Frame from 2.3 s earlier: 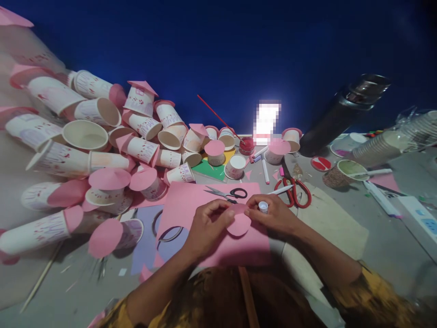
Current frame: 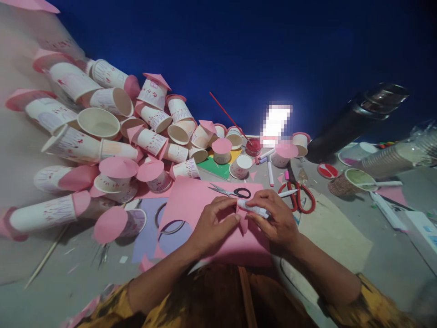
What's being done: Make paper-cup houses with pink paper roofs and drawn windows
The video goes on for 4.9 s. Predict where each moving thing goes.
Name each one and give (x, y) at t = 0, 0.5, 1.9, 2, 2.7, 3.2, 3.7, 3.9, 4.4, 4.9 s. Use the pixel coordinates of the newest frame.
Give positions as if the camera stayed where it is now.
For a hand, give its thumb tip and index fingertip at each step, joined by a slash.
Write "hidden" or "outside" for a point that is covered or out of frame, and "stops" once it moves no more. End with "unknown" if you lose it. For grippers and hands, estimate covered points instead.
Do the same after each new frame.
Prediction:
pink paper cone roof: (242, 219) (242, 216) (236, 216) (236, 215) (238, 219) (241, 225) (242, 227) (241, 222) (238, 220) (233, 208)
white and blue glue tube: (254, 209) (254, 208) (273, 191) (271, 188) (255, 198) (252, 199) (252, 201) (258, 194) (274, 184) (259, 200)
left hand: (239, 216)/(244, 204) (242, 218)/(247, 204) (239, 213)/(244, 209) (239, 210)/(243, 207) (239, 210)/(236, 205) (241, 212)/(238, 217) (245, 216)/(242, 221) (242, 213)/(231, 226) (239, 214)/(237, 216) (233, 204)/(237, 199)
right hand: (250, 211)/(246, 205) (250, 212)/(245, 205) (269, 187)/(266, 183) (269, 184)/(266, 180) (247, 208)/(247, 195) (248, 210)/(243, 196) (248, 212)/(243, 197) (253, 202)/(250, 190) (269, 184)/(265, 182) (256, 201)/(252, 195)

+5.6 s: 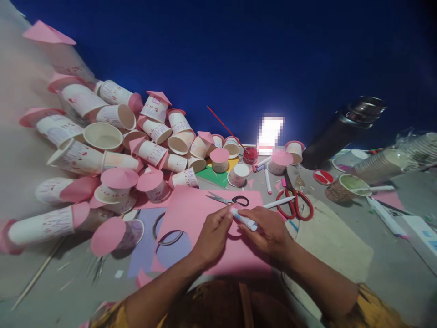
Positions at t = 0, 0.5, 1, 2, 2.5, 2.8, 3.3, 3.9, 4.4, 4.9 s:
pink paper cone roof: (234, 226) (232, 217) (235, 218) (233, 218) (230, 223) (233, 220) (231, 221) (231, 215) (235, 220) (233, 226)
white and blue glue tube: (244, 220) (243, 217) (245, 215) (243, 213) (235, 213) (241, 210) (236, 211) (238, 211) (242, 215) (235, 214)
left hand: (237, 213)/(245, 208) (230, 207)/(233, 204) (229, 208)/(237, 199) (229, 207)/(230, 199) (230, 207)/(230, 199) (231, 210)/(228, 197) (231, 210)/(224, 193) (230, 209)/(224, 193) (235, 213)/(235, 203) (233, 209)/(229, 198)

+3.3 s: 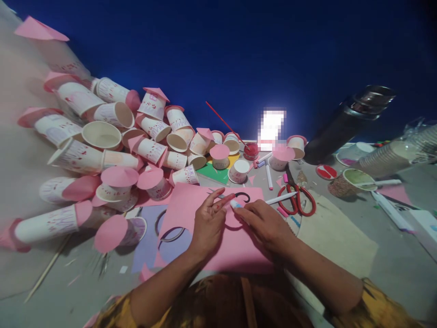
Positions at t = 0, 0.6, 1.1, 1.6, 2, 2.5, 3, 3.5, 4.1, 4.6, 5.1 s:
white and blue glue tube: (237, 207) (238, 207) (243, 211) (236, 211) (234, 212) (237, 209) (242, 214) (256, 203) (282, 177) (273, 172) (262, 188)
white paper cup with drawn windows: (239, 171) (239, 171) (239, 171) (239, 171) (239, 171) (239, 171) (239, 171) (239, 171) (239, 171) (240, 170) (244, 184)
left hand: (231, 206)/(224, 190) (231, 205)/(224, 189) (235, 209)/(236, 199) (233, 206)/(229, 194) (233, 208)/(228, 194) (231, 210)/(226, 192) (232, 210)/(228, 192) (226, 209)/(224, 192) (239, 203)/(242, 210) (244, 178)/(241, 160) (243, 194)/(250, 177)
right hand: (244, 219)/(233, 209) (244, 218)/(234, 211) (246, 217)/(235, 207) (243, 220)/(234, 214) (241, 222)/(232, 216) (242, 221)/(233, 213) (243, 220)/(237, 210) (252, 207)/(250, 198) (279, 175)/(278, 174) (267, 173)/(266, 170) (256, 190)/(255, 185)

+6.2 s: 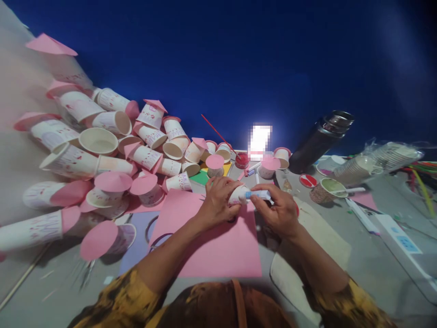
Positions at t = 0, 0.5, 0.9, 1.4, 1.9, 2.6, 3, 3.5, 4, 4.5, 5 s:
white and blue glue tube: (259, 195) (264, 192) (266, 189) (259, 209) (273, 191) (262, 204) (269, 182) (247, 192) stops
white paper cup with drawn windows: (238, 196) (234, 194) (243, 208) (240, 207) (240, 198) (237, 198) (231, 193) (197, 211) (192, 226) (207, 203) (239, 185)
left hand: (237, 203)/(243, 186) (240, 203)/(244, 187) (239, 217)/(252, 199) (237, 215)/(251, 200) (239, 209)/(249, 189) (240, 207)/(244, 190) (233, 200)/(236, 180) (200, 220)/(195, 197) (194, 236)/(191, 213) (203, 214)/(194, 196) (205, 204)/(208, 207)
right hand: (254, 195)/(251, 193) (260, 193)/(258, 192) (262, 189)/(260, 189) (253, 209)/(250, 208) (266, 188)/(267, 192) (256, 204)/(252, 204) (266, 184)/(265, 178) (246, 193)/(246, 190) (224, 214)/(220, 211) (228, 220)/(225, 214) (250, 189)/(252, 194)

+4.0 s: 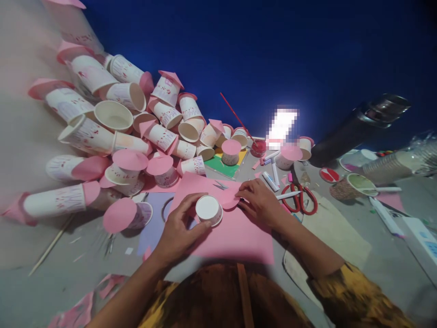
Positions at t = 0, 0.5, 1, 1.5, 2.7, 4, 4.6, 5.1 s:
pink paper cone roof: (229, 199) (231, 202) (231, 202) (235, 200) (226, 192) (226, 190) (232, 181) (232, 181)
white paper cup with drawn windows: (209, 210) (227, 189) (260, 173) (253, 179) (243, 187) (239, 189) (238, 200) (239, 200)
left hand: (211, 220)/(207, 197) (224, 200)/(212, 180) (219, 190)/(222, 193) (227, 195)/(225, 199) (219, 171)/(225, 176) (217, 173)/(232, 178) (221, 174)/(234, 179) (226, 176)/(238, 180)
right hand: (239, 201)/(235, 198) (248, 207)/(243, 201) (272, 178)/(272, 183) (265, 181)/(265, 186) (254, 200)/(250, 202) (248, 208)/(246, 201) (254, 198)/(257, 205) (256, 196)/(259, 206)

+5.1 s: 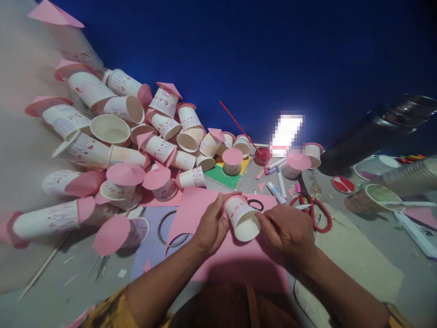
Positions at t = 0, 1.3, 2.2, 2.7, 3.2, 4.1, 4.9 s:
pink paper cone roof: (230, 202) (230, 211) (238, 212) (238, 220) (237, 218) (240, 222) (236, 218)
white paper cup with drawn windows: (242, 218) (245, 216) (254, 205) (249, 212) (251, 215) (252, 212) (249, 216)
left hand: (226, 190)/(240, 194) (222, 190)/(241, 198) (223, 192)/(249, 199) (237, 203)/(248, 202) (237, 204)/(248, 205) (242, 212)/(252, 201) (228, 194)/(252, 202)
right hand: (260, 213)/(264, 225) (244, 240)/(253, 193) (254, 219)/(258, 191) (251, 231)/(249, 194) (250, 240)/(250, 197) (250, 223)/(250, 196) (249, 241)/(253, 192)

